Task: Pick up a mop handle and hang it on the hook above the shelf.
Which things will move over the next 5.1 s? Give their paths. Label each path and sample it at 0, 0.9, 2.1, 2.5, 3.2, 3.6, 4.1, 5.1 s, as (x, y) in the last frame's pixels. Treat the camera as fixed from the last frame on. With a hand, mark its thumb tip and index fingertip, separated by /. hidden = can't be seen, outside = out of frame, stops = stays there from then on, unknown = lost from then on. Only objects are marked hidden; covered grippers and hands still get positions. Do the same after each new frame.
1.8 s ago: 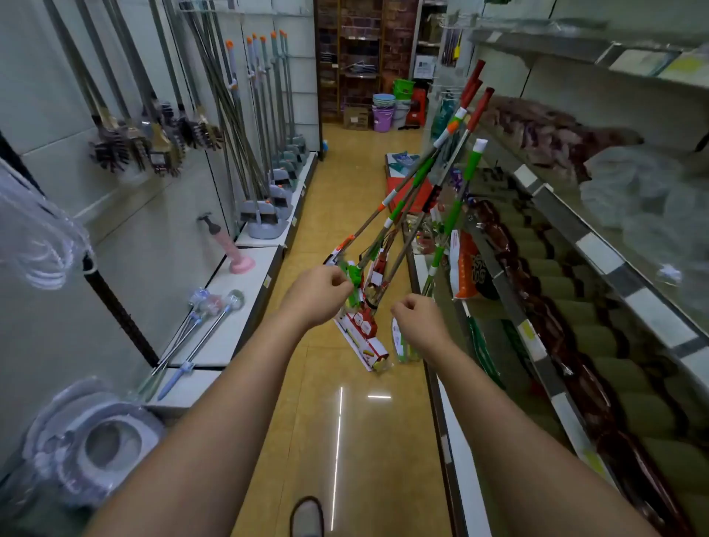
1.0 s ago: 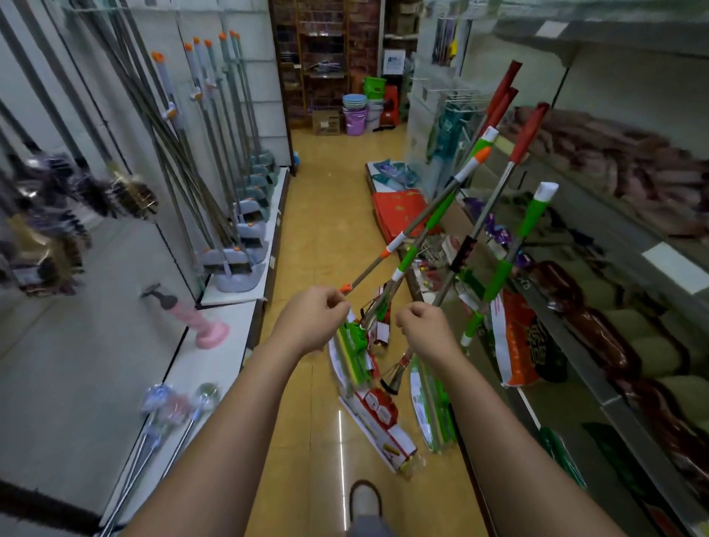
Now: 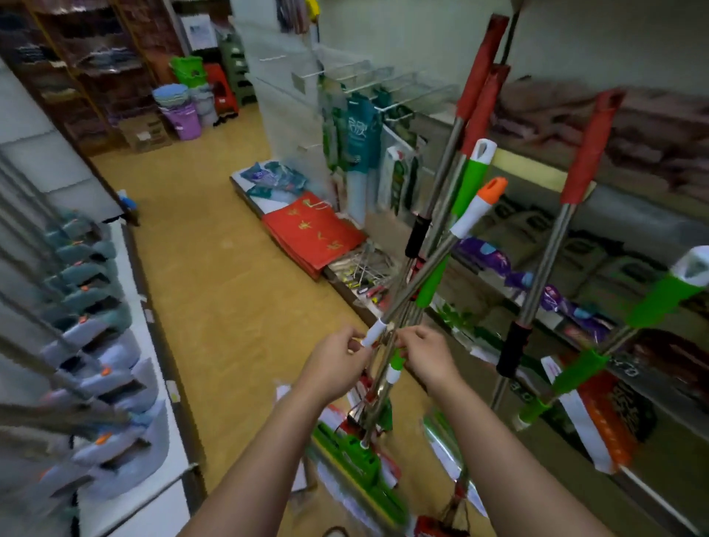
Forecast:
steel mop with orange-tipped grey grip: (374, 333) (398, 319) (300, 242) (256, 221) (169, 177) (107, 128) (122, 101) (157, 39)
left hand: (368, 339)/(365, 333) (385, 315)/(387, 305) (294, 246)/(292, 242) (249, 248)/(257, 239) (162, 180)/(147, 155) (86, 116)/(80, 97) (109, 89)/(109, 84) (149, 31)/(147, 28)
right hand: (399, 332)/(394, 348) (399, 291)/(402, 295) (270, 187)/(268, 204) (192, 159)/(203, 185) (71, 100)/(97, 134) (15, 42)/(30, 69) (65, 35)/(71, 52) outside/(132, 8)

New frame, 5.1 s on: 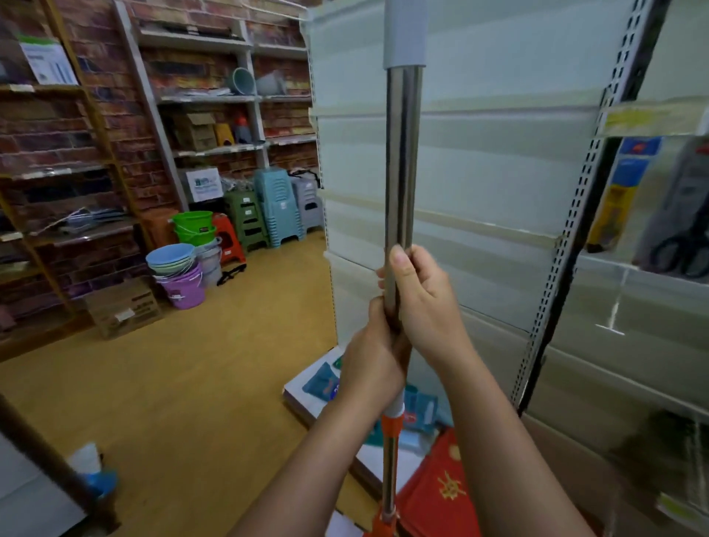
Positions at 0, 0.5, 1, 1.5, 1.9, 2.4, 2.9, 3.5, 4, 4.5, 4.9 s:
steel mop with orange-tipped grey grip: (395, 321) (382, 244) (397, 181) (413, 146) (421, 133) (457, 97) (473, 92) (470, 92) (469, 89) (476, 95) (479, 83)
left hand: (409, 320)/(399, 310) (397, 247)/(388, 242) (421, 189)/(412, 187) (442, 133)/(431, 143) (444, 121)/(441, 129) (486, 98)/(487, 102) (503, 101)/(506, 101) (501, 88)/(501, 96) (500, 91)/(499, 95) (505, 96)/(505, 99) (506, 94)/(506, 94)
right hand: (391, 246)/(384, 272) (378, 176)/(379, 196) (402, 125)/(397, 120) (428, 73)/(424, 93) (439, 65)/(430, 86) (489, 29)/(475, 55) (505, 23)/(492, 53) (511, 20)/(489, 46) (508, 19)/(486, 45) (513, 24)/(490, 51) (512, 15)/(491, 45)

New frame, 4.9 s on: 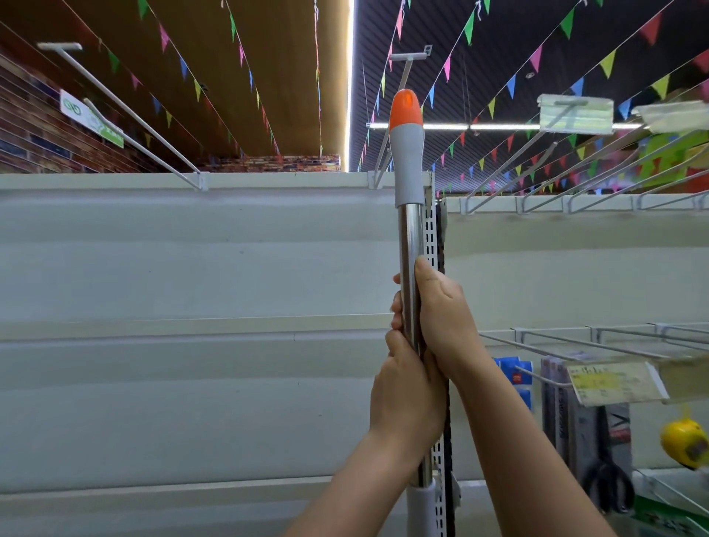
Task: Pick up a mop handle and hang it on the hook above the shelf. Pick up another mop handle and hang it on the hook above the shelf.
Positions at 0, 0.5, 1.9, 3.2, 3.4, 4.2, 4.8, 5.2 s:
steel mop with orange-tipped grey grip: (414, 338) (412, 345) (383, 385) (419, 478) stops
left hand: (424, 342)/(416, 340) (421, 345)/(414, 341) (396, 332)/(385, 340) unknown
right hand: (419, 254)/(392, 282) (413, 259)/(392, 289) (386, 277)/(374, 304) unknown

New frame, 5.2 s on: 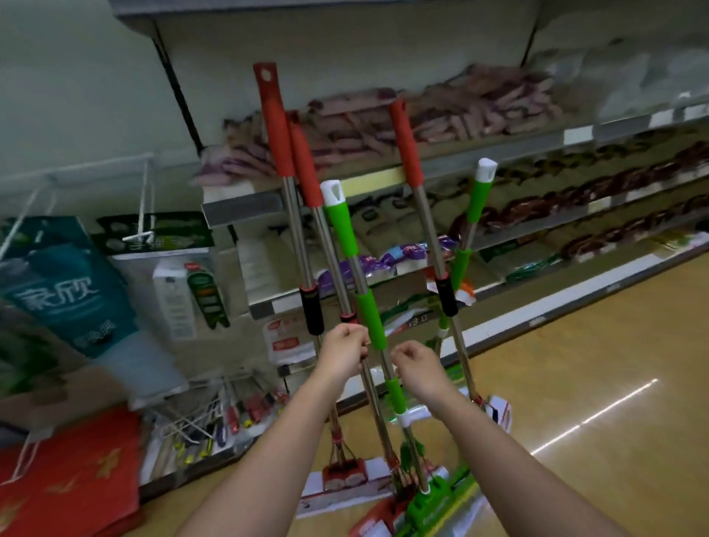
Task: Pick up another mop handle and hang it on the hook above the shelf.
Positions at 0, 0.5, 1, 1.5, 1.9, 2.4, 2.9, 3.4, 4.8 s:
green sponge mop with white tip: (378, 338) (375, 336) (395, 343) (425, 358) (380, 376) hidden hidden hidden hidden
left hand: (361, 329)/(372, 332) (369, 278)/(357, 274) (389, 275)/(397, 277) (469, 308)/(451, 321) (470, 384)/(448, 372) unknown
right hand: (393, 350)/(389, 357) (370, 304)/(373, 293) (387, 304)/(384, 315) (429, 382)/(419, 383) (391, 467)/(381, 455) unknown

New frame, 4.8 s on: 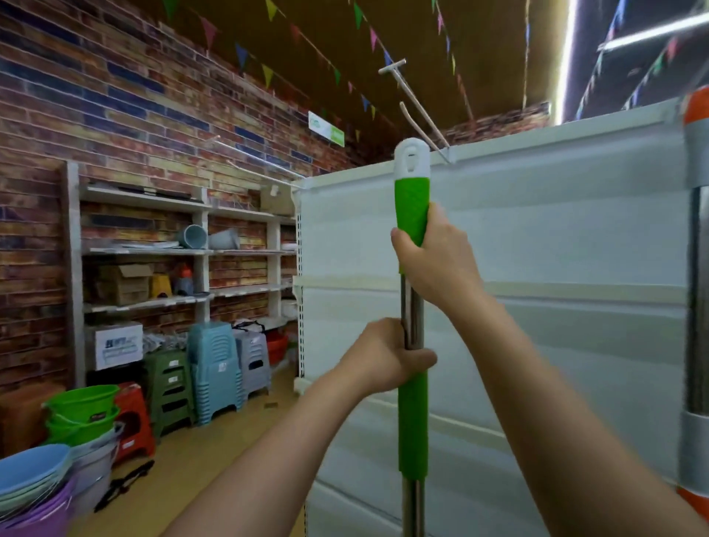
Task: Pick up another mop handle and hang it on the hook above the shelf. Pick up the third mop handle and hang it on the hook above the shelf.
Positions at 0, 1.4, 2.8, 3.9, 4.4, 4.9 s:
green sponge mop with white tip: (413, 371) (449, 304) (464, 324) outside stops
left hand: (432, 351)/(415, 353) (433, 260)/(420, 269) (458, 282)/(446, 288) unknown
right hand: (395, 225)/(410, 225) (401, 170)/(413, 169) (446, 242)/(459, 243) unknown

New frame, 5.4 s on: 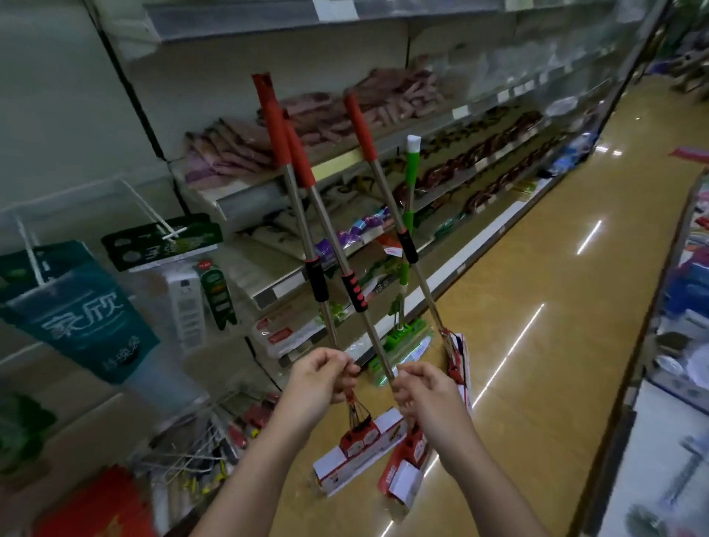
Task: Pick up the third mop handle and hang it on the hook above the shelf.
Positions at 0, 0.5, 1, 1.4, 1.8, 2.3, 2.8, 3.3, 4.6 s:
red mop with ribbed red-black grip: (354, 292) (354, 292) (349, 283) (376, 283) (401, 282) (410, 211) outside hidden hidden
left hand: (341, 352)/(354, 361) (350, 248)/(360, 249) (334, 205)/(323, 211) (367, 191)/(370, 201) (416, 188)/(416, 207) (483, 152)/(461, 198) unknown
right hand: (398, 371)/(390, 369) (364, 261)/(360, 264) (329, 241)/(329, 239) (365, 258)/(374, 254) (403, 264)/(396, 263) (479, 33)/(440, 36) unknown

